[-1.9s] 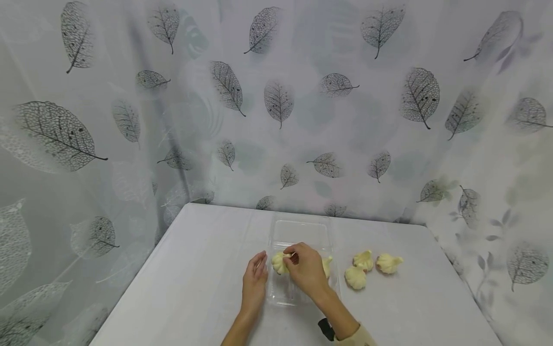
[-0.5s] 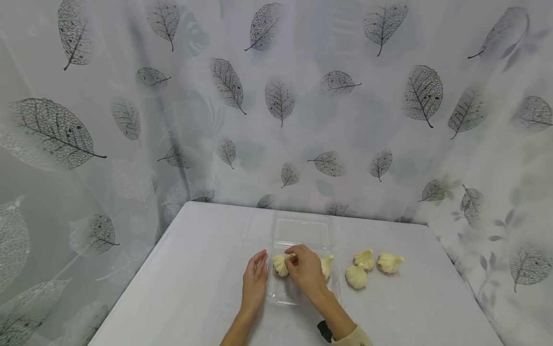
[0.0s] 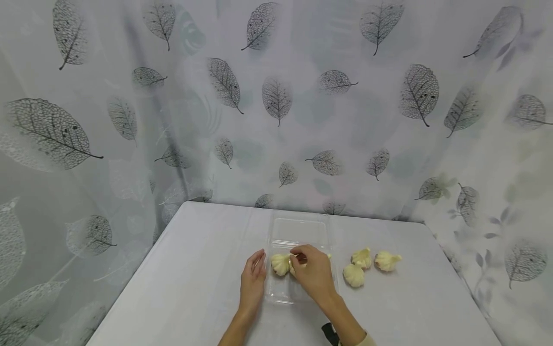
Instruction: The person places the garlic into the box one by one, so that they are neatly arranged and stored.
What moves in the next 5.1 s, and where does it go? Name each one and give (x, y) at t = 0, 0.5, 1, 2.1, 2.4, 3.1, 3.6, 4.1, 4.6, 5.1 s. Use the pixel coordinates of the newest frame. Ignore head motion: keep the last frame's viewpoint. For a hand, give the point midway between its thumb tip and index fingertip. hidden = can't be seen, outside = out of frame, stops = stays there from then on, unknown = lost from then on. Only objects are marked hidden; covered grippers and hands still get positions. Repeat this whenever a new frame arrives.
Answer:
white garlic bulb: (353, 276) (353, 276) (353, 276) (353, 276) (353, 276) (352, 274) (351, 273) (352, 272) (352, 267) (350, 265)
right hand: (293, 256) (309, 254) (329, 250) (352, 255) (358, 257) (359, 264) (359, 264) (360, 263) (361, 260) (358, 258)

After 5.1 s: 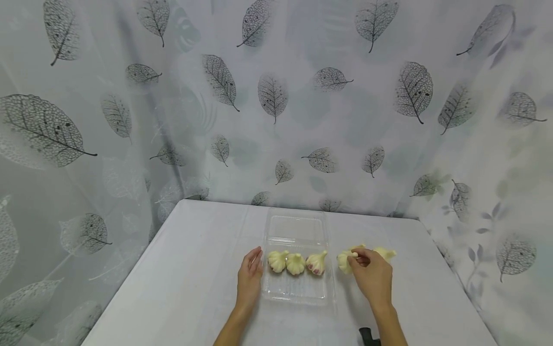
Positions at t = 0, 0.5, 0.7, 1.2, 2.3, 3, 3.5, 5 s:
white garlic bulb: (346, 261) (341, 261) (339, 261) (329, 262) (314, 275) (313, 285) stops
right hand: (354, 255) (349, 254) (345, 254) (338, 257) (321, 271) (317, 278) (317, 280) (332, 264)

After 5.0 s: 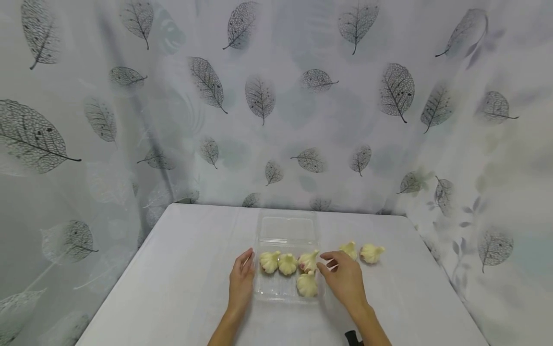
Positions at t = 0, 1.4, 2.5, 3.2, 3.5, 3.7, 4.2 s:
right hand: (322, 262) (374, 236) (389, 248) (386, 251) (387, 250) (386, 249) (387, 245)

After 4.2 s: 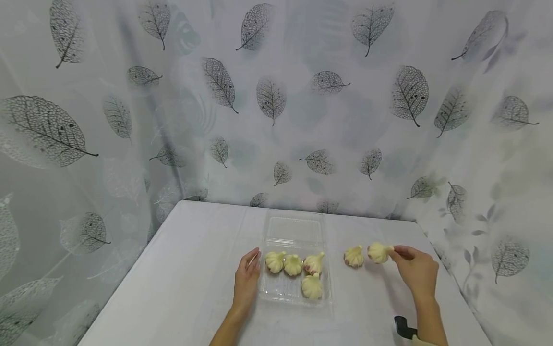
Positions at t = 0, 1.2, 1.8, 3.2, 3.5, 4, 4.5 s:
white garlic bulb: (378, 253) (352, 249) (335, 254) (311, 263) (307, 266) (303, 269) (297, 276)
right hand: (395, 250) (367, 245) (349, 249) (324, 258) (320, 261) (315, 264) (307, 271)

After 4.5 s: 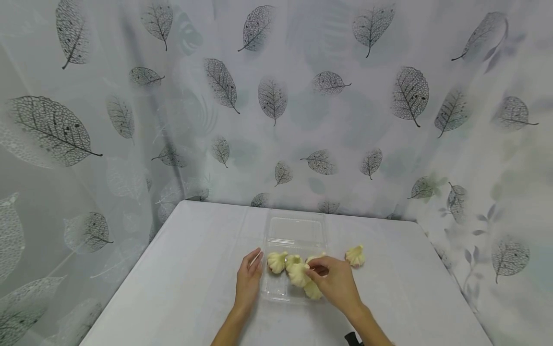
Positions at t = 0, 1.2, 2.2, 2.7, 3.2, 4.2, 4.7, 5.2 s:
white garlic bulb: (299, 275) (292, 285) stops
right hand: (309, 270) (300, 281) (305, 285) (319, 272) (335, 254) (357, 242) (357, 246) (360, 249)

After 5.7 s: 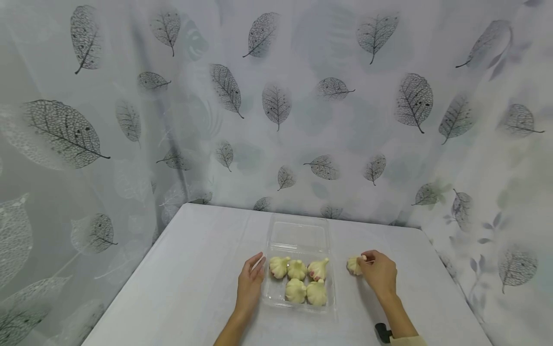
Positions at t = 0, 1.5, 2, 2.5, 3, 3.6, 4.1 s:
white garlic bulb: (355, 265) (349, 258) (344, 256) (336, 255) (325, 258) (314, 261) (305, 263)
right hand: (364, 258) (359, 252) (353, 251) (345, 250) (334, 253) (322, 257) (313, 258)

